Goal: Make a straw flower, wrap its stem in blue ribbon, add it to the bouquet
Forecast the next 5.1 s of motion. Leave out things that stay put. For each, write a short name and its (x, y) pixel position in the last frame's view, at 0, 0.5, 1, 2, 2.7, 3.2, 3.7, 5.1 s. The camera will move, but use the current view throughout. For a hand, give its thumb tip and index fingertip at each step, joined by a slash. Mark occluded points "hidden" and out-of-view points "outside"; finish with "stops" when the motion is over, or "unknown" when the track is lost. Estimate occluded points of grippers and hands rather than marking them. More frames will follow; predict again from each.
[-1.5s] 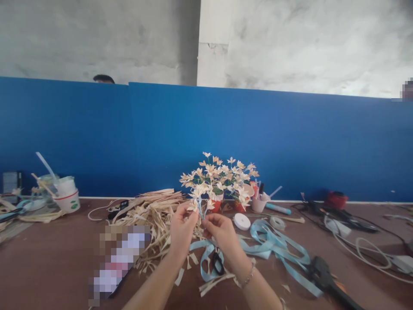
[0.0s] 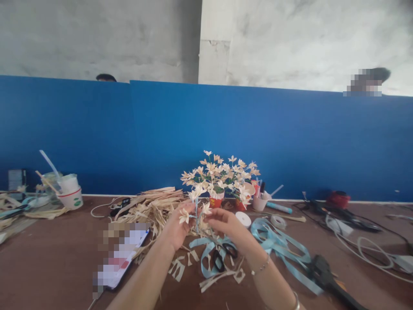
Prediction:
straw flower sprig with blue-wrapped stem: (196, 208) (207, 218) (217, 208) (212, 213) (213, 212) (256, 181) (248, 157) hidden
left hand: (196, 206)/(196, 206) (209, 218)/(209, 217) (201, 210)/(198, 205) (205, 218)/(207, 220) (207, 226)/(213, 225) (188, 223)/(189, 208) (182, 216)/(185, 206) (181, 215)/(186, 207)
right hand: (207, 220)/(206, 217) (214, 213)/(213, 216) (221, 206)/(221, 209) (213, 213)/(211, 213) (216, 213)/(214, 215) (258, 179)/(257, 183) (251, 154)/(251, 155) unknown

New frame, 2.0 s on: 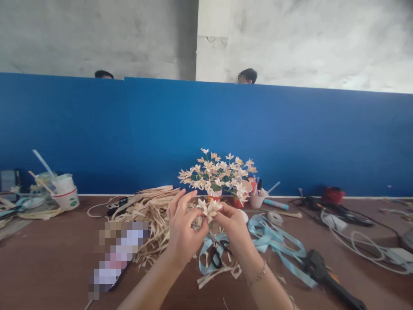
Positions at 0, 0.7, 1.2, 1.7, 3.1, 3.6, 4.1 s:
straw flower sprig with blue-wrapped stem: (209, 211) (210, 210) (252, 178) (245, 155) hidden (236, 178) (235, 180)
left hand: (202, 215)/(204, 218) (204, 224)/(210, 222) (184, 222)/(186, 206) (178, 214)/(181, 204) stops
right hand: (210, 210)/(209, 211) (213, 211)/(211, 213) (255, 176)/(253, 180) (248, 151)/(248, 153) unknown

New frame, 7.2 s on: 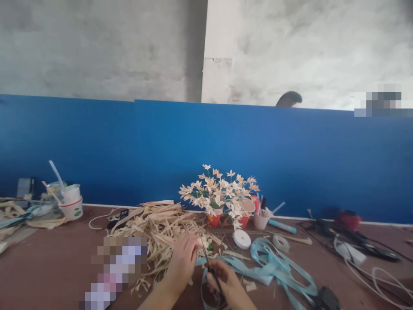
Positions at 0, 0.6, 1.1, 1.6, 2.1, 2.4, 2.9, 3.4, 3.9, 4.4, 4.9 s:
black scissors: (210, 268) (211, 271) (212, 269) (212, 270) (217, 257) (216, 260) (228, 256) (223, 256) (220, 262) (223, 257) (216, 267)
wide tapered straw husk: (192, 234) hidden hidden hidden (181, 243) (202, 241) (203, 236) (203, 242) (214, 254) (207, 253) (208, 253)
narrow straw husk strip: hidden hidden hidden hidden hidden (207, 253) (217, 247) (213, 249) (222, 244) stops
left hand: (193, 246)/(200, 247) (196, 252)/(202, 250) (197, 253)/(202, 255) (198, 256)/(204, 258) (197, 263)/(205, 264) (205, 273)/(211, 282) (195, 262)/(202, 265) (199, 258)/(201, 257) (211, 265)/(208, 256) (206, 267)/(199, 264) (208, 258)/(207, 265)
right hand: (207, 273)/(205, 268) (203, 277)/(204, 273) (205, 274)/(206, 276) (206, 272)/(208, 274) (213, 263)/(212, 261) (212, 267)/(212, 261) (219, 264)/(221, 257) (218, 265)/(219, 255) (209, 270)/(215, 259) (214, 267)/(219, 256) (209, 275)/(211, 264)

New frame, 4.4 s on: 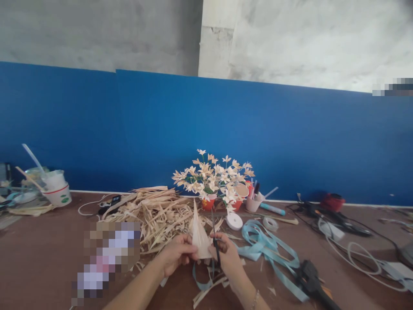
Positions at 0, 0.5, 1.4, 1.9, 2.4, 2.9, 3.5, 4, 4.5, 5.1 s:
black scissors: (215, 240) (209, 249) (212, 246) (215, 240) (211, 245) (209, 250) (201, 256) (203, 255) (208, 249) (205, 256)
wide tapered straw husk: (199, 236) (201, 236) (195, 236) (195, 240) (193, 240) (183, 230) (184, 230) (184, 232) (184, 232) (182, 227)
left hand: (199, 248)/(192, 246) (201, 240)/(200, 246) (200, 241)/(201, 236) (202, 245)/(199, 245) (203, 241)/(201, 248) (187, 223)/(186, 230) (185, 227)/(185, 229) (188, 228)/(187, 232) (190, 227)/(190, 233) (190, 224)/(187, 234)
right hand: (206, 248)/(211, 238) (201, 255)/(203, 246) (202, 252)/(207, 239) (207, 245)/(212, 237) (203, 251)/(208, 239) (201, 256)/(205, 251) (193, 266)/(197, 259) (193, 258)/(198, 257) (198, 249)/(203, 253) (196, 259)/(199, 260)

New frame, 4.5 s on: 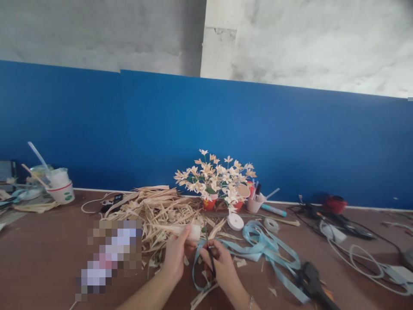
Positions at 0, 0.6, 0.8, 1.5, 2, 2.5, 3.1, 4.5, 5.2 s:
black scissors: (209, 249) (206, 255) (206, 254) (206, 255) (206, 256) (206, 259) (206, 261) (205, 265) (205, 260)
left hand: (192, 226)/(192, 233) (191, 223)/(188, 233) (192, 224)/(189, 233) (191, 221)/(188, 235) (190, 222)/(187, 232) (190, 223)/(185, 232) (190, 226)/(185, 233) (190, 225)/(185, 233) (186, 217)/(184, 228)
right hand: (200, 249)/(204, 252) (197, 258)/(200, 259) (198, 257)/(201, 259) (199, 260)/(204, 263) (198, 263)/(203, 264) (199, 269)/(204, 268) (201, 272)/(203, 272) (199, 277)/(203, 276) (197, 268)/(202, 268)

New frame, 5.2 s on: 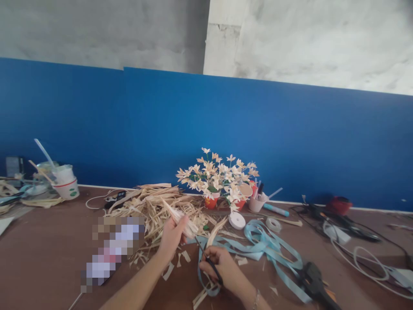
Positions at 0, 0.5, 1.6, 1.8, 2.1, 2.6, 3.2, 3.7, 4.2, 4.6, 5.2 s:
left hand: (188, 215)/(186, 226) (189, 217)/(188, 228) (191, 222)/(187, 228) (191, 222)/(186, 228) (192, 223)/(187, 229) (192, 223)/(187, 229) (193, 226)/(190, 231) (195, 228)/(190, 233) (195, 229)/(189, 234) (190, 220)/(186, 228) (193, 222)/(190, 232)
right hand: (198, 265)/(204, 265) (197, 262)/(203, 263) (206, 265)/(208, 265) (206, 265)/(208, 266) (205, 266)/(208, 266) (205, 267)/(208, 266) (205, 268)/(207, 268) (206, 272)/(208, 270) (207, 273)/(208, 270) (205, 268)/(207, 266) (205, 266)/(207, 264)

